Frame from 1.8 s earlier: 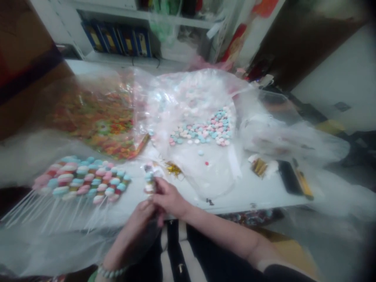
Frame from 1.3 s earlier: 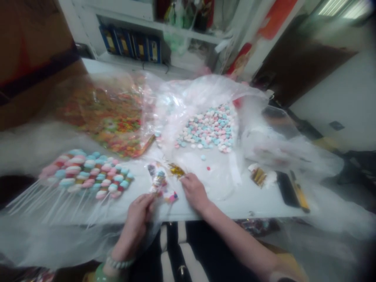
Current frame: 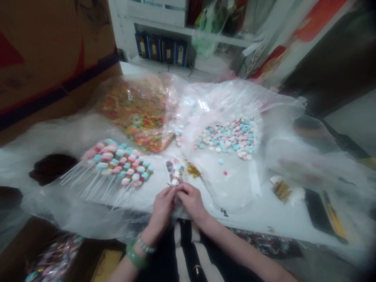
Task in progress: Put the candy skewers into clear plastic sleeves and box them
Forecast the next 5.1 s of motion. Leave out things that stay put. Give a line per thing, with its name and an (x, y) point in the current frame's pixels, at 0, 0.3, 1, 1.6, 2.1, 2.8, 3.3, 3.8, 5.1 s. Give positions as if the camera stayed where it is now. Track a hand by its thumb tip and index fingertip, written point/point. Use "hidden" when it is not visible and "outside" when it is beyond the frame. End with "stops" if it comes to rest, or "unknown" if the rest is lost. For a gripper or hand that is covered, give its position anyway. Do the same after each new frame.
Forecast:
candy skewer in a clear sleeve: (177, 176) (181, 176) (174, 187) (156, 206) hidden hidden hidden hidden hidden
blue and white candy skewer: (143, 175) (143, 175) (143, 175) (143, 175) (143, 175) (158, 169) (165, 175) (161, 179) (169, 187)
right hand: (179, 193)/(175, 195) (177, 194)/(178, 187) (172, 189)/(173, 197) (160, 204)/(161, 209) (137, 212)/(130, 216) (164, 188)/(158, 186) (175, 186)/(172, 188) (177, 193)/(171, 193) (183, 198)/(181, 201)

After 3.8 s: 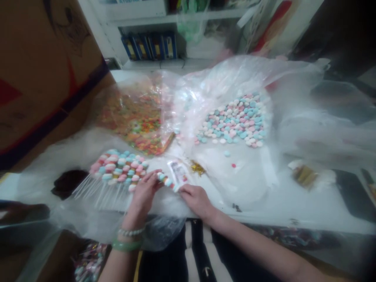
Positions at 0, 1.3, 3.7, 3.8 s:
blue and white candy skewer: (166, 181) (175, 187) (185, 170) (175, 173)
clear plastic sleeve with colorful print: (179, 172) (179, 172) (179, 172) (178, 186)
right hand: (181, 193)/(176, 195) (189, 198)/(186, 201) (187, 189)/(187, 185) (180, 192)/(183, 191)

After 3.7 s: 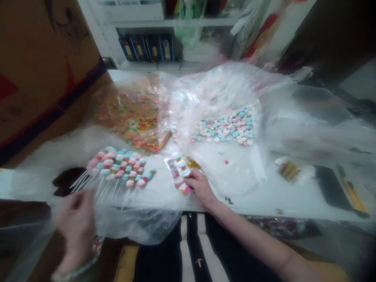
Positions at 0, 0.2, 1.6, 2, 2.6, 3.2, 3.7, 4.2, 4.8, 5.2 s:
blue and white candy skewer: (182, 166) (172, 168) hidden (183, 161) (178, 171) (180, 171) (180, 173) (178, 173) (178, 178) (177, 180)
clear plastic sleeve with colorful print: (176, 173) (175, 181) (173, 166) (173, 165) (160, 169) (157, 168) (156, 172) (158, 172) (161, 172) (163, 171)
right hand: (184, 182)/(184, 179) (177, 185)/(180, 184) unknown

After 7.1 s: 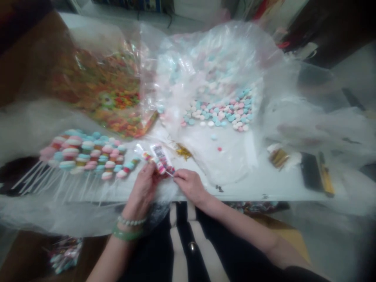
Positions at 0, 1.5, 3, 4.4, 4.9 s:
blue and white candy skewer: (155, 163) (156, 160) (152, 164) (164, 160) (179, 158)
clear plastic sleeve with colorful print: (152, 161) (156, 160) (152, 164) (164, 160) (179, 158)
gold twist tie: hidden hidden hidden (190, 157) (173, 170)
left hand: (155, 159)/(160, 162) (166, 165)/(167, 167) (166, 177)/(164, 177) (162, 172)/(161, 177) (175, 172)/(174, 179)
right hand: (176, 180)/(174, 184) (172, 177)/(174, 179) (166, 180)/(167, 178) (197, 157)/(197, 157) (176, 173)/(173, 175)

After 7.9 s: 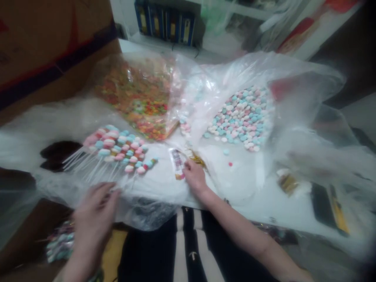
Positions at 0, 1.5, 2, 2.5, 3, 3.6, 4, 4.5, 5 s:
pink and white candy skewer: hidden (117, 153) (114, 154) (160, 158) (182, 146) (193, 146) (184, 155) (193, 157) (189, 166)
clear plastic sleeve with colorful print: (177, 163) (95, 183) (104, 196) (141, 171) (171, 166) (173, 162) (162, 164) (160, 162) (163, 160)
left hand: (120, 189)/(117, 186) (87, 177)/(84, 176) (94, 186)/(94, 186) (151, 169)/(150, 170) (176, 163)/(173, 163) (187, 163)/(179, 163) (169, 157)/(168, 162) (159, 157)/(159, 157) (161, 155)/(162, 155)
right hand: (186, 170)/(183, 169) (95, 171)/(98, 174) (109, 183)/(117, 188) (159, 189)/(161, 194) (183, 170)/(185, 176) (182, 169)/(182, 167) (180, 167)/(181, 172) (198, 171)/(193, 175) (203, 178)/(196, 182)

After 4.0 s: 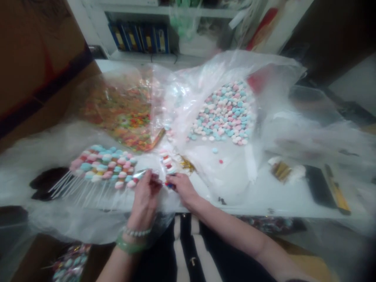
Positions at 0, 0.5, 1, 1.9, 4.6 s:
pink and white candy skewer: (168, 163) (179, 163) (176, 173) (177, 176) hidden
clear plastic sleeve with colorful print: (149, 175) (149, 173) (153, 170) (155, 167) hidden
left hand: (153, 168)/(154, 173) (146, 169)/(145, 169) (147, 167)/(148, 167) (159, 165)/(158, 166) unknown
right hand: (165, 177)/(167, 181) (184, 177)/(181, 181) (190, 183)/(185, 188) (193, 186)/(188, 188) unknown

